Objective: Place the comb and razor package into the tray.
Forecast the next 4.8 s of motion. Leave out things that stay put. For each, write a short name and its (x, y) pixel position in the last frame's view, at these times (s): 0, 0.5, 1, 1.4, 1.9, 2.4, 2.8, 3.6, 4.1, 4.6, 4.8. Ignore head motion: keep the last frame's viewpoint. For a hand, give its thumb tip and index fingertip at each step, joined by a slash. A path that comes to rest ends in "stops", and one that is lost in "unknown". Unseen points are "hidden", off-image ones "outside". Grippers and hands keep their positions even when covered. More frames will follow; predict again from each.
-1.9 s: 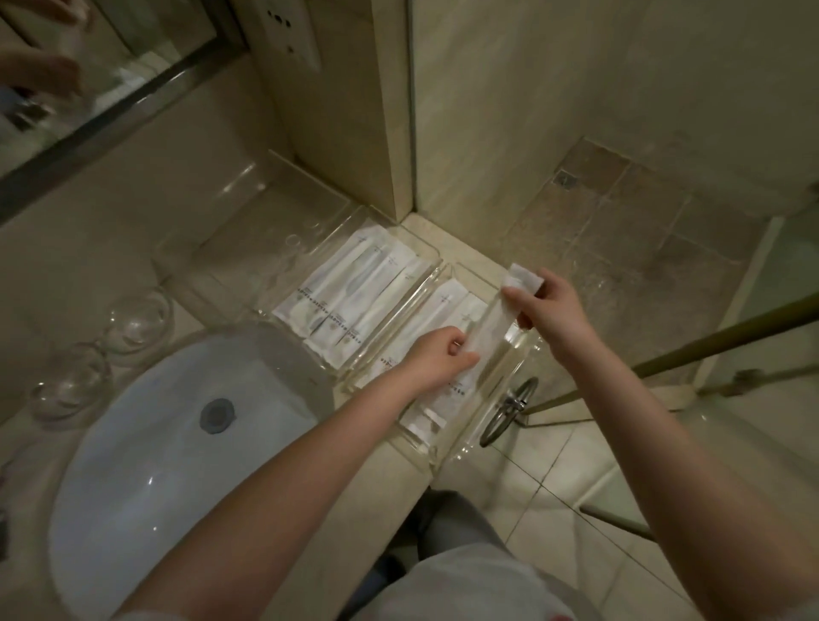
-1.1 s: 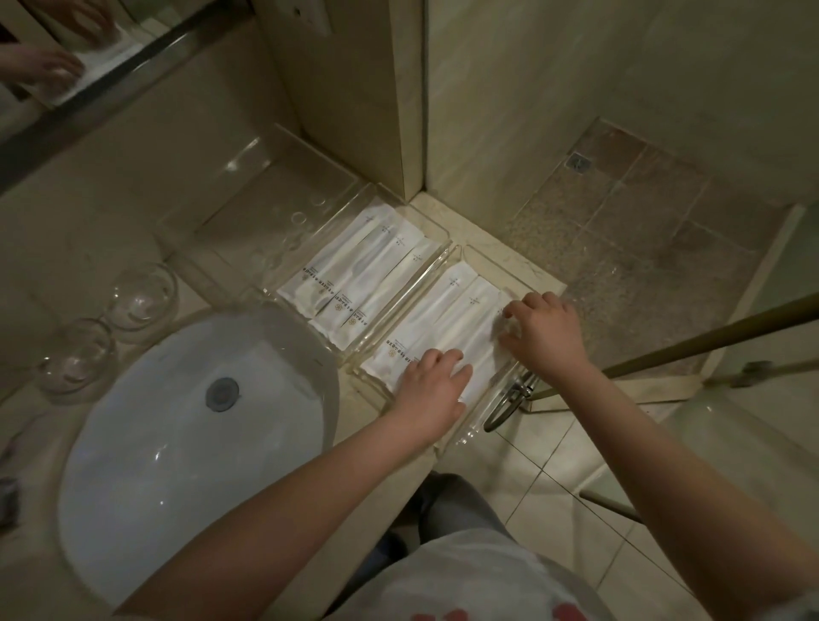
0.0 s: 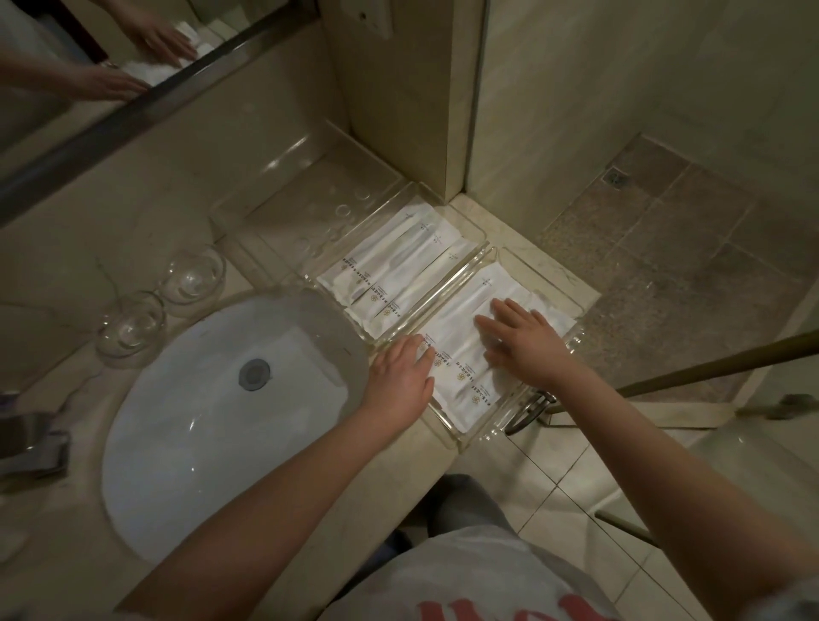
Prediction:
razor in frosted packet: hidden hidden hidden hidden outside outside outside outside outside (217, 344) (250, 301)
razor in frosted packet: hidden hidden hidden hidden hidden outside outside outside (43, 499) (311, 303) (332, 257)
left hand: (430, 370)/(430, 340) (431, 380)/(439, 355) (433, 380)/(442, 354) (444, 396)/(450, 372) (234, 416)/(232, 391) outside outside outside outside (218, 344)/(222, 345) (260, 300)/(250, 299)
right hand: (485, 351)/(477, 314) (472, 393)/(462, 381) (474, 368)/(464, 341) (484, 348)/(487, 311) (297, 376)/(288, 354) outside/(58, 603) outside outside (76, 493)/(58, 461) (323, 308)/(312, 283) (339, 265)/(334, 240)

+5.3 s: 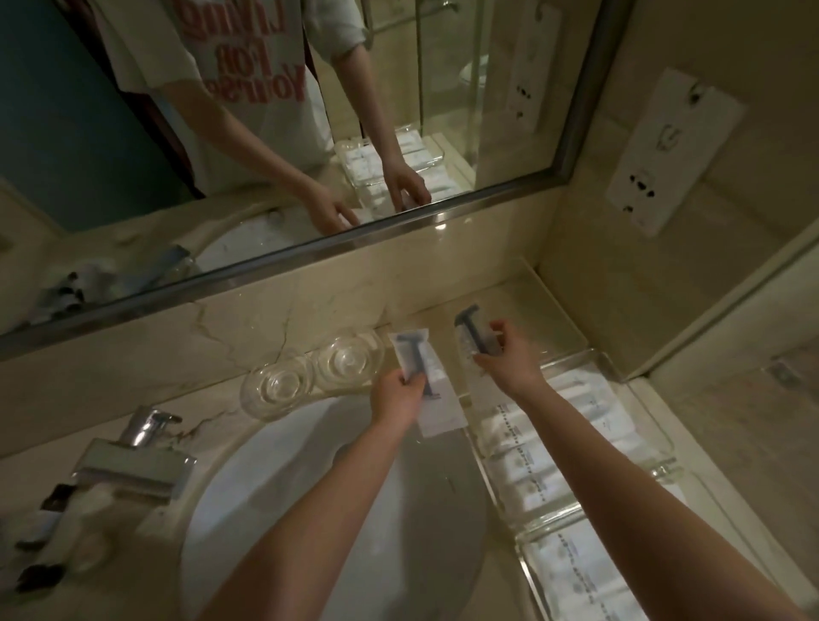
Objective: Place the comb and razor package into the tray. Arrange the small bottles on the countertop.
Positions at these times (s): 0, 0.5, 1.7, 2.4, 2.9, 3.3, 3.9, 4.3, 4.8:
razor in frosted packet: (429, 382) (434, 371) stops
small dark bottle with white label: (23, 577) (23, 577) (23, 577) (23, 577) (23, 577) (11, 578) outside (211, 461) (445, 310)
small dark bottle with white label: outside outside outside outside outside (12, 614) outside (157, 474) (360, 348)
left hand: (417, 376)/(418, 390) (421, 371)/(424, 373) (410, 362)/(402, 356) outside outside outside outside (106, 518)/(91, 512) (355, 356)/(343, 349)
right hand: (472, 354)/(489, 324) (486, 356)/(511, 327) (467, 343)/(475, 316) outside/(183, 590) outside (12, 583)/(18, 551) outside (197, 467)/(204, 463) (432, 312)/(440, 300)

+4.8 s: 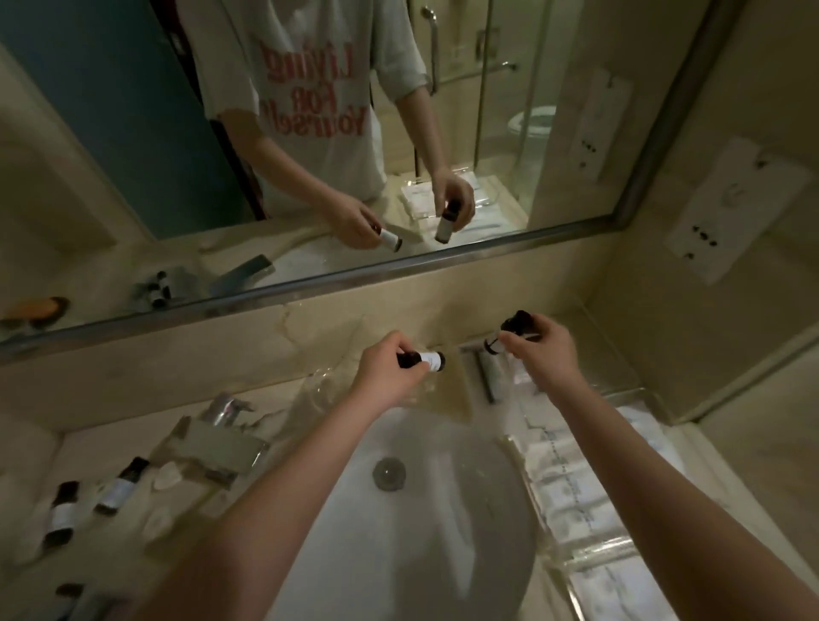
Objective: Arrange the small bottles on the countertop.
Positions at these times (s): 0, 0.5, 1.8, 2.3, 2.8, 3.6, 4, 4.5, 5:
small dark bottle with white label: (508, 333) (462, 315) hidden hidden (457, 317) stops
small dark bottle with white label: (422, 361) (409, 340) (479, 318) (483, 321) (478, 313) stops
left hand: (426, 365)/(416, 358) (414, 345)/(403, 338) (475, 305)/(468, 305) (483, 313)/(483, 298) (458, 333)/(440, 315) (461, 328)/(452, 330) (460, 330)/(449, 324) (416, 372)/(400, 367) (150, 583)/(136, 566)
right hand: (497, 333)/(505, 323) (452, 322)/(457, 310) (480, 345)/(471, 329) (475, 349)/(474, 336) (469, 330)/(475, 317) (472, 328)/(477, 315) (480, 326)/(484, 312) (457, 364)/(463, 342) (212, 563)/(216, 525)

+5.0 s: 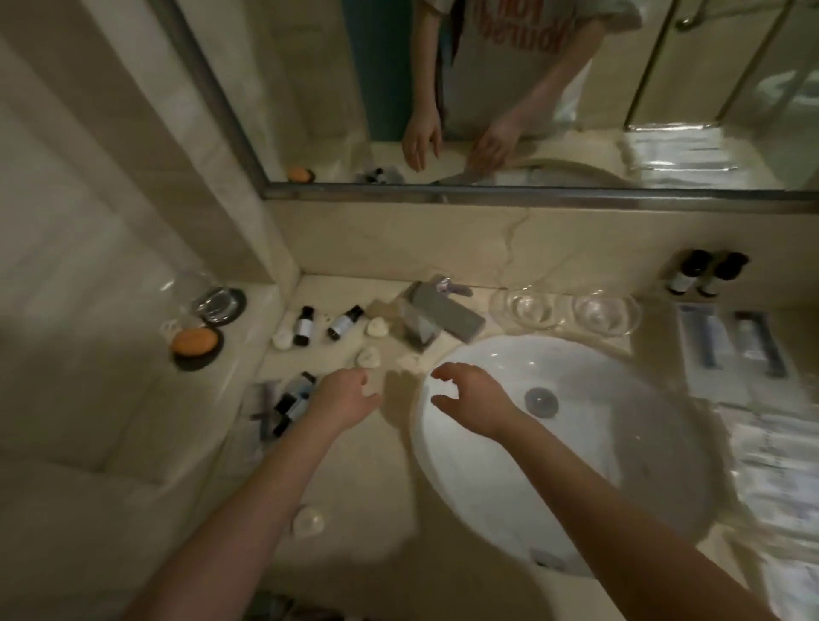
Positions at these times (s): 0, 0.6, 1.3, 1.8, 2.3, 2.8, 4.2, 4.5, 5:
small dark bottle with white label: (344, 323) (339, 326) (347, 305) (511, 343) (801, 339) (789, 278) (757, 276) stops
small dark bottle with white label: (303, 327) (304, 323) (299, 291) (445, 312) (684, 315) (688, 280) (682, 280) (684, 281) (783, 287)
left hand: (380, 391)/(364, 378) (300, 322)/(292, 320) (303, 288)/(298, 286) (456, 310)/(449, 307) (709, 315)/(707, 303) (717, 276)/(700, 259) (708, 276)/(689, 258) (711, 279)/(692, 261) (795, 297)/(797, 274)
right hand: (433, 394)/(433, 370) (341, 327)/(336, 301) (331, 314)/(342, 301) (501, 347)/(504, 341) (796, 340)/outside (782, 278)/(801, 260) (771, 268)/(759, 256) (772, 268)/(759, 252) (817, 274)/(811, 260)

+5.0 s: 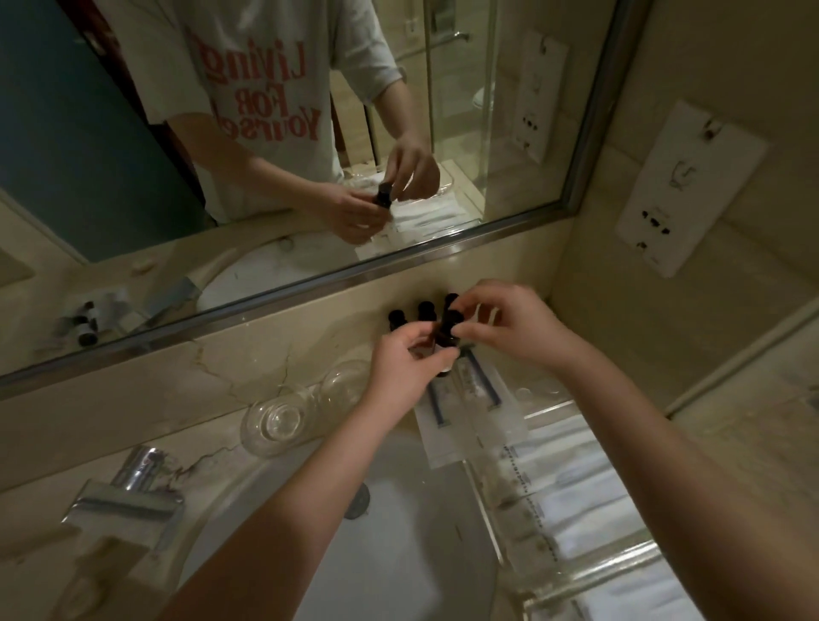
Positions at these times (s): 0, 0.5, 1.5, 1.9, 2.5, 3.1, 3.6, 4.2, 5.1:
small dark bottle with white label: (447, 341) (492, 301) (477, 305) stops
small dark bottle with white label: outside outside outside outside outside outside outside (161, 571) (518, 324)
small dark bottle with white label: outside outside outside outside outside outside outside (47, 614) (388, 371)
left hand: (455, 350)/(449, 326) (435, 367)/(427, 349) (364, 423)/(354, 399) outside/(173, 584) outside outside outside (37, 620)/outside (405, 378)/(398, 361)
right hand: (454, 329)/(449, 313) (491, 297)/(495, 289) (427, 401)/(427, 373) (229, 617)/(230, 565) outside outside outside (118, 589)/(112, 577) (513, 320)/(516, 305)

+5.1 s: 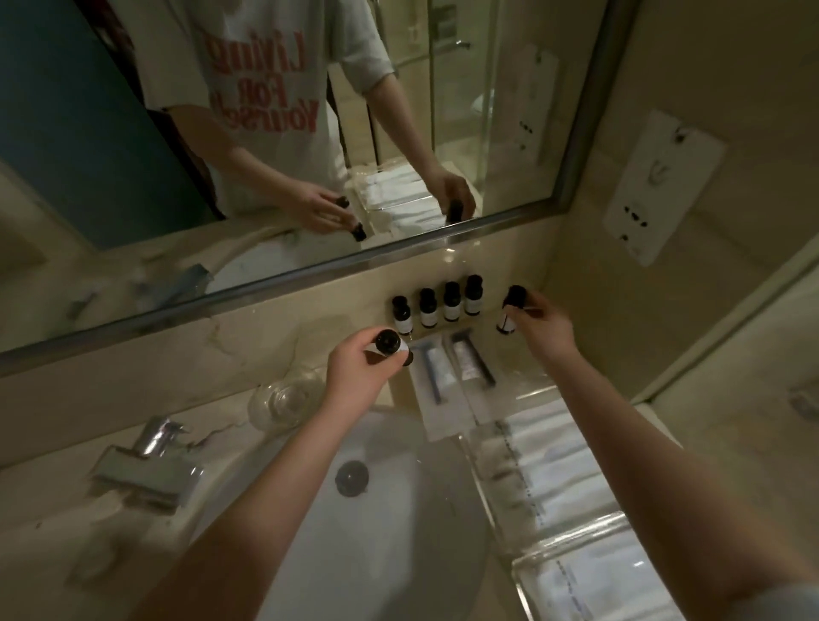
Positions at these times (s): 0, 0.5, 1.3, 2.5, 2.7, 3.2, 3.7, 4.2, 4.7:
small dark bottle with white label: (512, 310) (496, 287) stops
small dark bottle with white label: (393, 347) (401, 340) (405, 341) (436, 329) (444, 332) (484, 334) (521, 278) stops
left hand: (408, 352)/(403, 335) (414, 345)/(410, 321) (417, 348)/(414, 323) (439, 336)/(436, 308) (448, 352)/(442, 312) (481, 359)/(476, 336) (417, 315)/(411, 290) (416, 316)/(408, 293) (409, 322)/(404, 297)
right hand: (507, 305)/(510, 292) (491, 290)/(491, 275) (499, 284)/(483, 268) (459, 297)/(446, 318) (461, 306)/(453, 321) (489, 331)/(487, 313) (519, 278)/(516, 266) (518, 279)/(514, 263) (517, 282)/(518, 260)

